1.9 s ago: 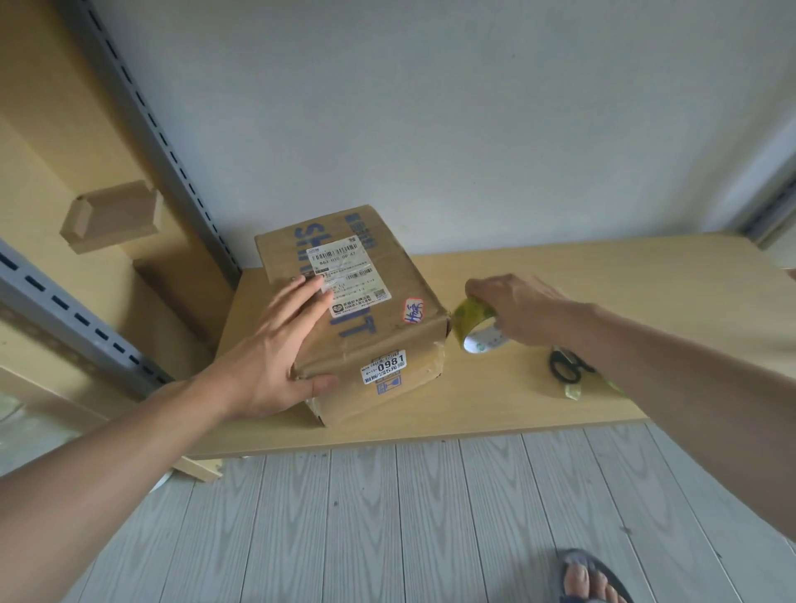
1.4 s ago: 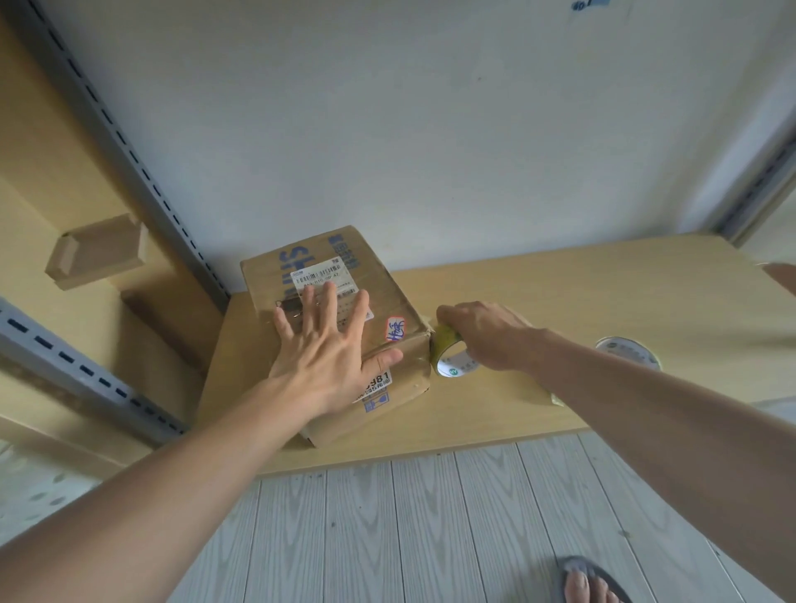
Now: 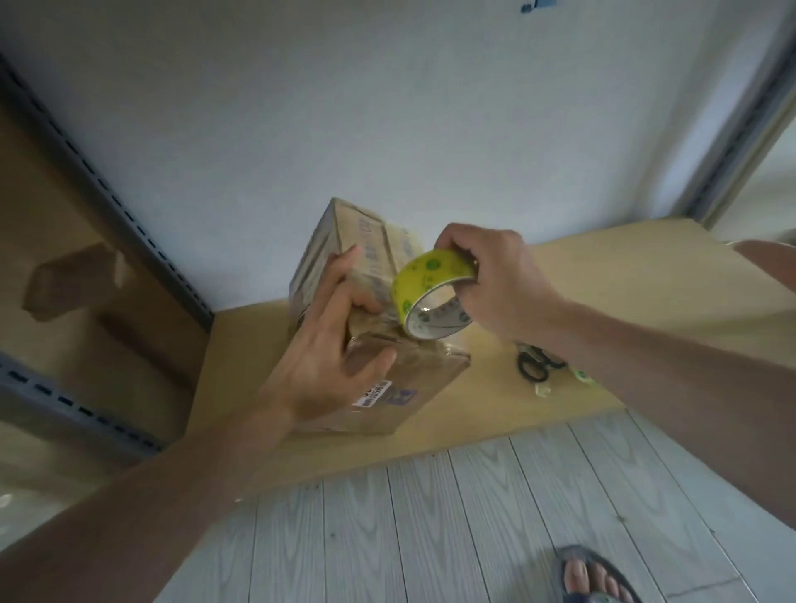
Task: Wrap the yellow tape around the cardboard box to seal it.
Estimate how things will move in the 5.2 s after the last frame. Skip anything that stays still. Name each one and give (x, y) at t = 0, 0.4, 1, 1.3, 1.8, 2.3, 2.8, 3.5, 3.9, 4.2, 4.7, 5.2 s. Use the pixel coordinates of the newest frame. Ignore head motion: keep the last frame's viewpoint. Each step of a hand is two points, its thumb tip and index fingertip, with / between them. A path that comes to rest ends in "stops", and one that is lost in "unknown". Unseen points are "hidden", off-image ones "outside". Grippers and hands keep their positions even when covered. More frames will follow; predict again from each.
cardboard box: (371, 321) (343, 341) (314, 345) (322, 345) (320, 345) (332, 338) (344, 335) (329, 324) (322, 339) (333, 325) (342, 322) (349, 327)
yellow tape roll: (434, 295) (357, 315) (348, 331) (433, 346) (425, 369) (433, 368) (439, 369) (394, 308) (315, 348) (308, 367) (433, 302) (439, 304)
left hand: (392, 348)/(378, 312) (336, 373)/(313, 301) (307, 405)/(290, 316) (310, 400)/(293, 313) (309, 411)/(294, 313) (377, 358)/(381, 296) (421, 356)/(411, 315) (340, 321)/(333, 302) (311, 385)/(296, 334) (342, 400)/(313, 310) (332, 391)/(317, 312) (323, 400)/(322, 320)
right hand: (467, 283)/(440, 267) (379, 309)/(359, 290) (342, 337)/(338, 313) (435, 339)/(447, 326) (426, 361)/(428, 348) (433, 354)/(432, 345) (441, 355)/(437, 349) (404, 312)/(410, 302) (317, 374)/(314, 345) (302, 380)/(295, 357) (421, 323)/(436, 299) (425, 328)/(462, 298)

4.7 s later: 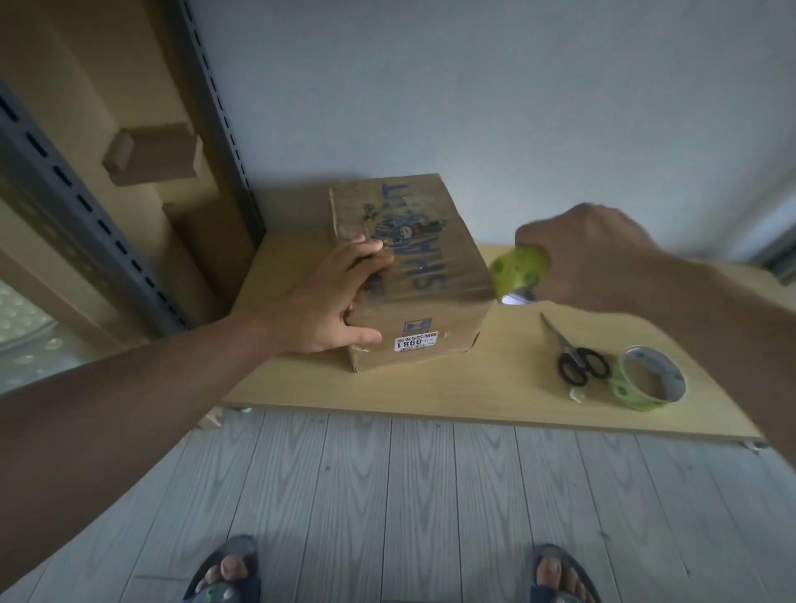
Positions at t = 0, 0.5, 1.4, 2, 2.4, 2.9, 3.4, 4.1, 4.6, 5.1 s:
cardboard box: (408, 271) (414, 277) (413, 278) (419, 276) (426, 275) (433, 273) (438, 269) (489, 264) stops
yellow tape roll: (520, 275) (532, 277) (553, 313) (516, 324) (519, 327) (534, 321) (575, 306) (542, 258) (631, 284) (594, 292)
left hand: (380, 335)/(385, 254) (369, 341)/(389, 263) (368, 344)/(389, 265) (441, 297)/(405, 268) (468, 325)/(480, 261) (525, 316)/(501, 299) (501, 306)/(504, 272) (480, 312)/(493, 231) (475, 313)/(486, 231) (480, 313)/(482, 233)
right hand: (500, 292)/(525, 272) (511, 297)/(560, 277) (538, 328)/(572, 307) (515, 328)/(537, 324) (521, 329)/(539, 327) (532, 326)/(554, 321) (586, 293)/(596, 292) (540, 273)/(560, 260) (608, 302)/(657, 283) (584, 303)/(625, 292)

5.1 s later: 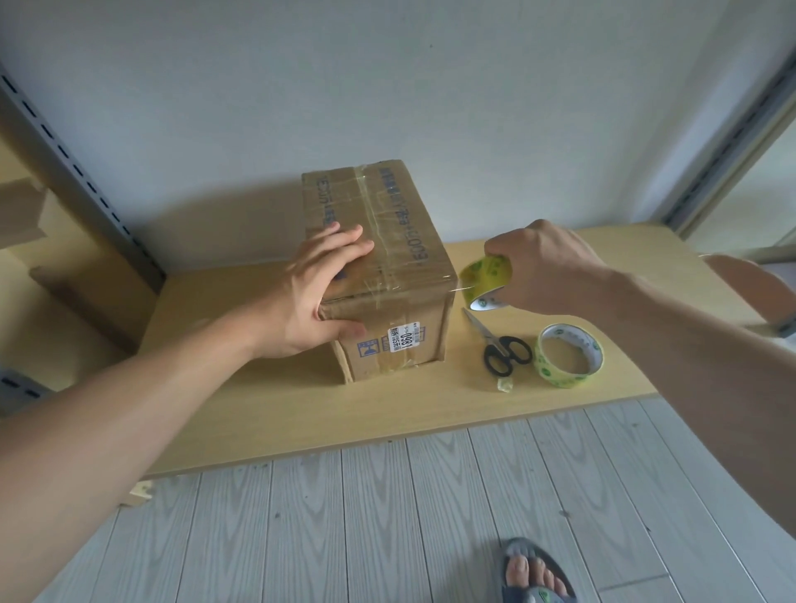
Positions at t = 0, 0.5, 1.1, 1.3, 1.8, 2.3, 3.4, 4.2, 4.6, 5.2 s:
cardboard box: (379, 274) (382, 273) (317, 283) (290, 299) (292, 299) (305, 296) (306, 290) (317, 281) (355, 327) (305, 324)
yellow tape roll: (488, 283) (473, 296) (361, 262) (283, 292) (270, 303) (441, 282) (419, 302) (431, 231) (324, 122) (250, 143)
left hand: (373, 329)/(368, 243) (433, 305)/(449, 236) (295, 304)/(275, 244) (275, 352)/(243, 288) (285, 350)/(285, 290) (285, 348)/(277, 287) (335, 319)/(344, 264) (382, 222)/(370, 232) (251, 172)/(281, 201) (184, 199)/(215, 233)
right hand: (481, 296)/(515, 278) (470, 297)/(488, 295) (380, 262)/(385, 245) (305, 300)/(303, 279) (295, 303)/(282, 286) (439, 290)/(454, 264) (444, 280)/(431, 285) (456, 236)/(454, 232) (355, 146)/(360, 133) (277, 117)/(271, 141)

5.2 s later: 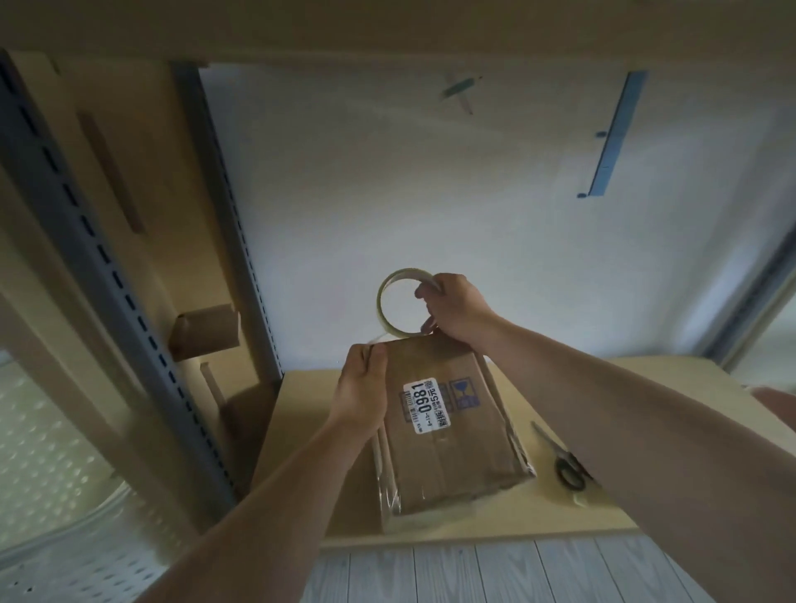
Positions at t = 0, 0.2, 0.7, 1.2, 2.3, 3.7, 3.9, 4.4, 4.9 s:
cardboard box: (445, 429) (438, 432) (437, 458) (444, 459) (491, 431) (504, 419) (505, 416) (528, 413) (546, 433)
yellow tape roll: (409, 302) (396, 304) (371, 333) (380, 340) (394, 374) (452, 312) (472, 318) (463, 308) (493, 335)
left hand: (377, 339)/(387, 360) (369, 341)/(374, 356) (374, 373)/(368, 384) (381, 374)/(374, 397) (455, 463)/(453, 410) (460, 475)/(433, 365) (464, 469)/(427, 342) (510, 473)/(434, 347) (539, 477)/(454, 347)
right hand: (430, 289)/(421, 301) (414, 289)/(411, 302) (382, 330)/(385, 318) (404, 327)/(394, 329) (387, 354)/(379, 363) (438, 298)/(435, 305) (467, 299)/(463, 308) (469, 302)/(467, 300) (495, 336)/(510, 328)

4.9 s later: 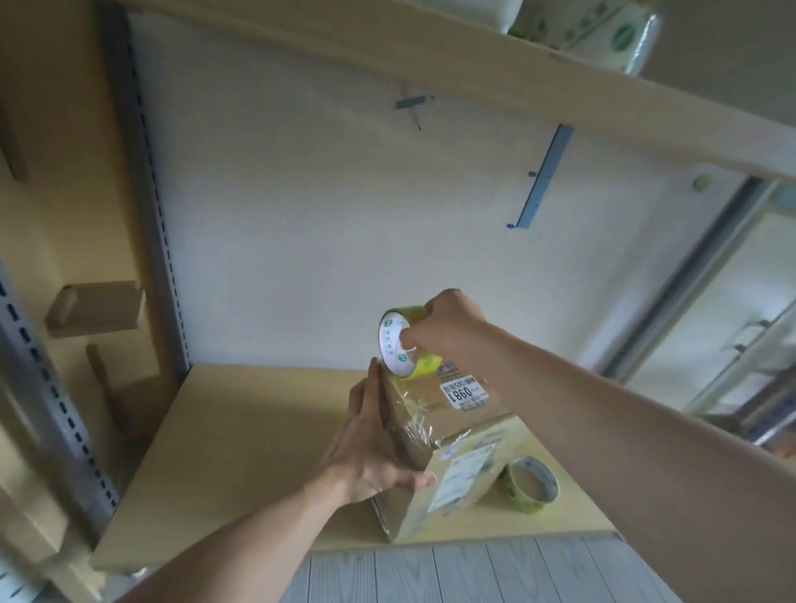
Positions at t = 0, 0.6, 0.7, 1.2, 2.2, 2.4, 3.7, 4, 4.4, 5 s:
cardboard box: (448, 441) (439, 438) (439, 438) (451, 436) (454, 435) (454, 426) (362, 412) (365, 416) (368, 418) (382, 420)
yellow tape roll: (410, 343) (489, 439) (495, 463) (510, 583) (426, 537) (431, 528) (445, 482) (446, 482) (445, 493) (427, 508)
left hand: (435, 483)/(373, 352) (433, 487)/(372, 351) (432, 486)/(372, 352) (432, 486)/(372, 354) (444, 485)/(422, 367) (443, 438)/(419, 358) (308, 374)/(310, 397) (311, 378)/(319, 394) (315, 377)/(320, 395) (360, 425)/(346, 355)
right hand: (412, 344)/(427, 338) (472, 384)/(482, 431) (477, 399)/(484, 448) (496, 516)/(497, 577) (428, 490)/(417, 534) (430, 472)/(427, 525) (438, 462)/(467, 493) (440, 460)/(455, 492) (442, 468)/(466, 505) (423, 477)/(435, 521)

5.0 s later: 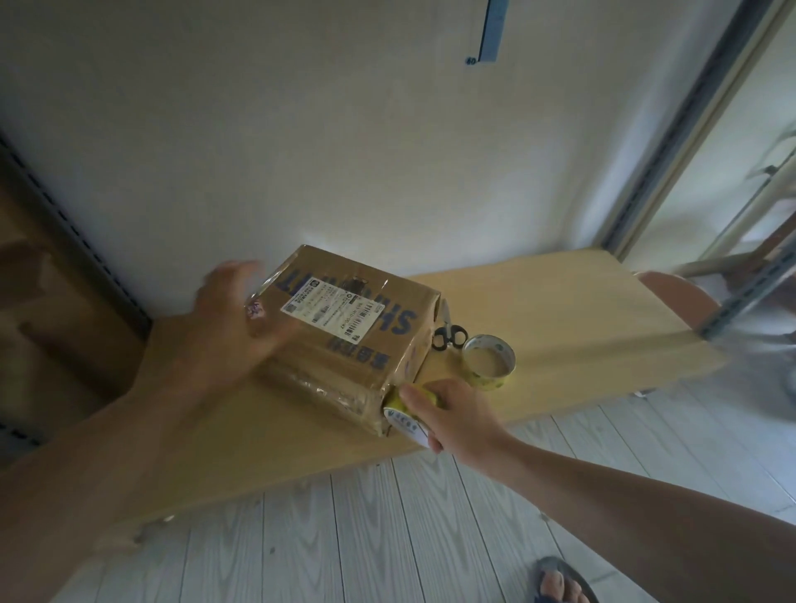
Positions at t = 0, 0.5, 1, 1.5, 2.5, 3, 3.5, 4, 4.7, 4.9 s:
cardboard box: (346, 336) (344, 332) (343, 325) (336, 313) (204, 342) (198, 344) (196, 343) (221, 342) (368, 378) (378, 379)
yellow tape roll: (412, 416) (418, 419) (436, 382) (409, 271) (296, 290) (358, 314) (330, 354) (320, 339) (324, 368) (328, 373)
left hand: (318, 347)/(288, 272) (384, 424)/(395, 313) (390, 380)/(393, 291) (363, 315)/(318, 242) (198, 338)/(195, 287) (177, 340)/(181, 285) (232, 271)/(216, 245) (260, 284)/(211, 234) (276, 376)/(306, 300) (325, 454)/(338, 338)
right hand: (402, 386)/(422, 428) (450, 359)/(425, 396) (480, 322)/(422, 356) (435, 230)/(395, 256) (270, 300)/(282, 276) (326, 263)/(377, 291) (325, 310)/(345, 337) (322, 290)/(355, 331) (305, 324)/(348, 361) (301, 331)/(358, 362)

